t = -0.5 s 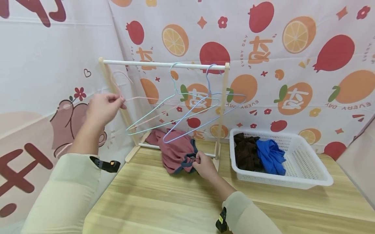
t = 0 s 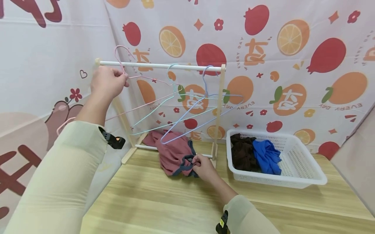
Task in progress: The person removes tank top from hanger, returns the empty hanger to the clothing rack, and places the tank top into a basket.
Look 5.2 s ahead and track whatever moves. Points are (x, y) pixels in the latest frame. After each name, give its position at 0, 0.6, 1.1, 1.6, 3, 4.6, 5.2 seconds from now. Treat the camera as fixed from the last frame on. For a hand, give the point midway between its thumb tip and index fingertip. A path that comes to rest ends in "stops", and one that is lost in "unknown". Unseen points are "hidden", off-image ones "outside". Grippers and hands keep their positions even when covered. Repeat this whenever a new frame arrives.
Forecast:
pink tank top with dark trim: (175, 155) (175, 156) (176, 156) (179, 156) (184, 152) (185, 151) (188, 155)
pink wire hanger: (131, 94) (138, 105) stops
left hand: (116, 77) (119, 85) (138, 139) (163, 160) (171, 138) unknown
right hand: (184, 166) (186, 166) (188, 164) (190, 159) (185, 166) (183, 143) (184, 144)

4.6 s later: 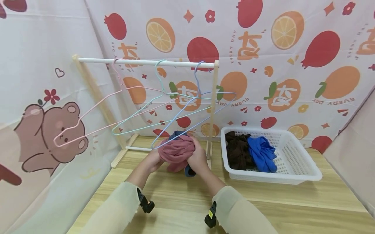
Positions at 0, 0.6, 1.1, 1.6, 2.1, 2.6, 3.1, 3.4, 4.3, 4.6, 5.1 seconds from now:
pink tank top with dark trim: (178, 151) (181, 155) (184, 155) (190, 164) (203, 167) (236, 153) (282, 139) (282, 145) (278, 152) (279, 153) (276, 155)
right hand: (176, 143) (176, 144) (176, 144) (183, 151) (194, 157) (230, 144) (276, 131) (276, 138) (264, 149) (264, 149) (265, 155)

